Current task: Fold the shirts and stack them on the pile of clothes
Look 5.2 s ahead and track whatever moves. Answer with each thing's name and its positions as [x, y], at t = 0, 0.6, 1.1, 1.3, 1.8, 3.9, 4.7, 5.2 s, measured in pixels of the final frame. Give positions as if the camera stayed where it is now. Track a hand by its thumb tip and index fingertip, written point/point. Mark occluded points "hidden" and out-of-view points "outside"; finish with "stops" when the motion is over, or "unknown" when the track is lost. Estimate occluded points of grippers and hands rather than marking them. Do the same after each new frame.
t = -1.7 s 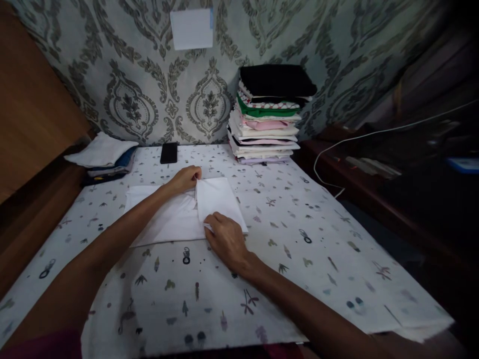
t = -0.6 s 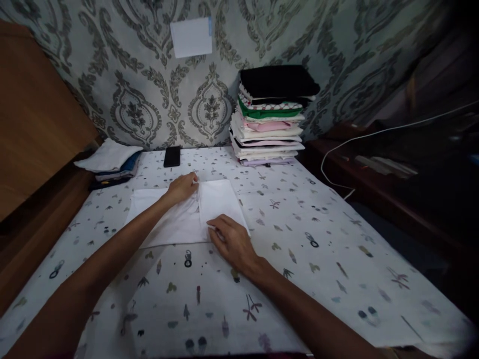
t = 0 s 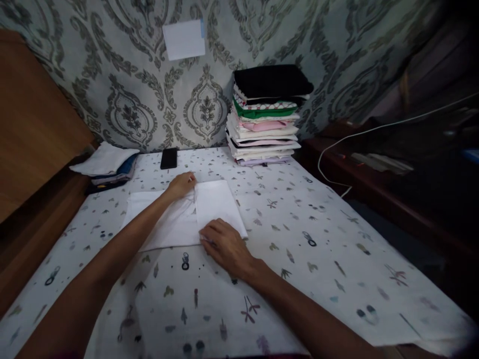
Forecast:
plain white folded shirt: [189, 214] [188, 214] [188, 213] [189, 214] [177, 214] [143, 213] [144, 215] [147, 216]
left hand: [193, 182]/[195, 182] [196, 184]/[197, 184] [193, 185]/[194, 180] [196, 195]/[200, 192] [203, 211]/[206, 202] [120, 193]/[135, 193] [132, 192]/[128, 196] [134, 192]/[130, 193]
right hand: [202, 237]/[201, 239] [209, 240]/[209, 241] [208, 237]/[208, 243] [207, 235]/[205, 238] [232, 220]/[229, 212] [119, 218]/[123, 204] [123, 226]/[118, 220] [121, 237]/[115, 233]

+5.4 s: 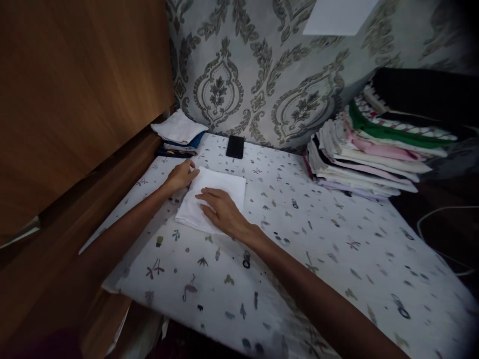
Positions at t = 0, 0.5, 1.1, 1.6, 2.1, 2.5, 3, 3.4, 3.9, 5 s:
plain white folded shirt: [213, 200] [215, 202] [219, 202] [223, 203] [222, 202] [222, 203] [224, 205] [224, 204] [224, 204] [220, 204]
left hand: [197, 173]/[195, 169] [195, 223]/[200, 201] [216, 229]/[212, 229] [221, 234]/[219, 228] [222, 236]/[226, 229] [240, 182]/[240, 181] [254, 177]/[241, 178] [253, 177]/[246, 180] [248, 197]/[250, 188] [223, 183]/[222, 172]
right hand: [202, 206]/[193, 198] [220, 218]/[214, 205] [239, 238]/[236, 239] [238, 247]/[233, 246] [240, 264]/[242, 252] [216, 252]/[217, 225] [215, 252]/[216, 224] [215, 252]/[216, 224] [214, 251]/[214, 224] [254, 209]/[243, 199]

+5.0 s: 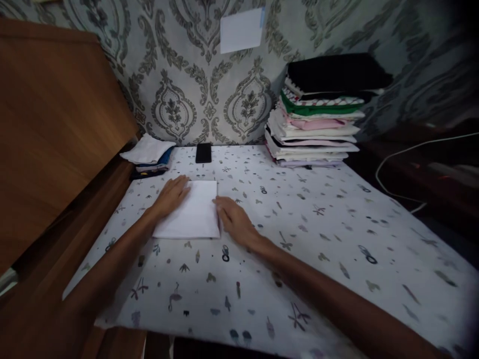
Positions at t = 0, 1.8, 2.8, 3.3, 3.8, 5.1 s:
plain white folded shirt: [192, 209] [186, 207] [281, 224] [284, 223] [331, 206] [355, 57]
left hand: [190, 190]/[191, 180] [177, 186]/[176, 180] [237, 203]/[236, 196] [248, 193]/[241, 196] [278, 184]/[276, 180] [319, 59]/[309, 53]
right hand: [217, 205]/[210, 199] [204, 206]/[206, 205] [306, 203]/[307, 205] [289, 236]/[289, 233] [345, 220]/[332, 201] [389, 54]/[388, 46]

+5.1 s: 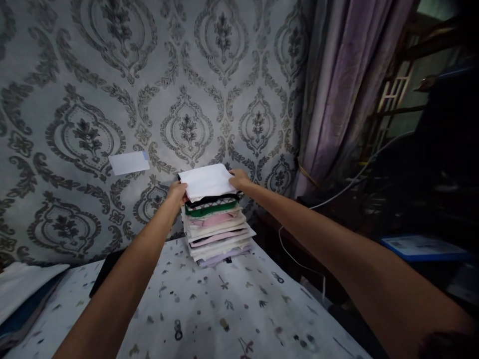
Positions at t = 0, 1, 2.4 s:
plain white folded shirt: [207, 182] [201, 184] [196, 192]
right hand: [228, 177]/[228, 172] [201, 174]/[206, 171] outside

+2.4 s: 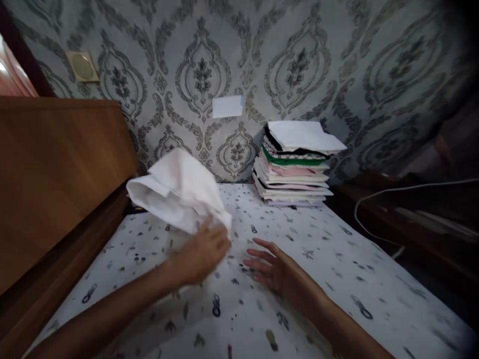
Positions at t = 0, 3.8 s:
right hand: [266, 241]/[252, 241] [272, 214]/[272, 216]

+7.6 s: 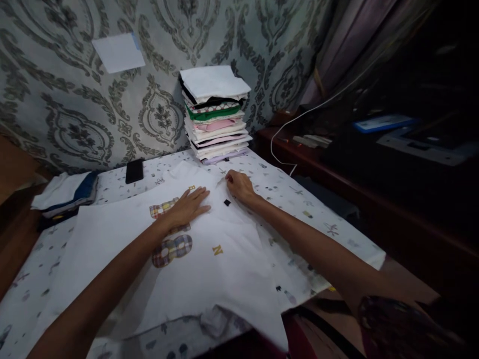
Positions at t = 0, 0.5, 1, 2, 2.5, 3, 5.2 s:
white T-shirt with plaid letters: [168, 247] [168, 243] [166, 245] [158, 247] [170, 242] [175, 240] [166, 252]
left hand: [210, 206]/[209, 193] [233, 212]/[228, 193] [242, 251]/[239, 223] unknown
right hand: [231, 181]/[225, 179] [250, 230]/[256, 230] [252, 230]/[254, 228] [229, 336]/[233, 357] [162, 218]/[159, 205] [185, 180]/[184, 179] [212, 208]/[208, 203]

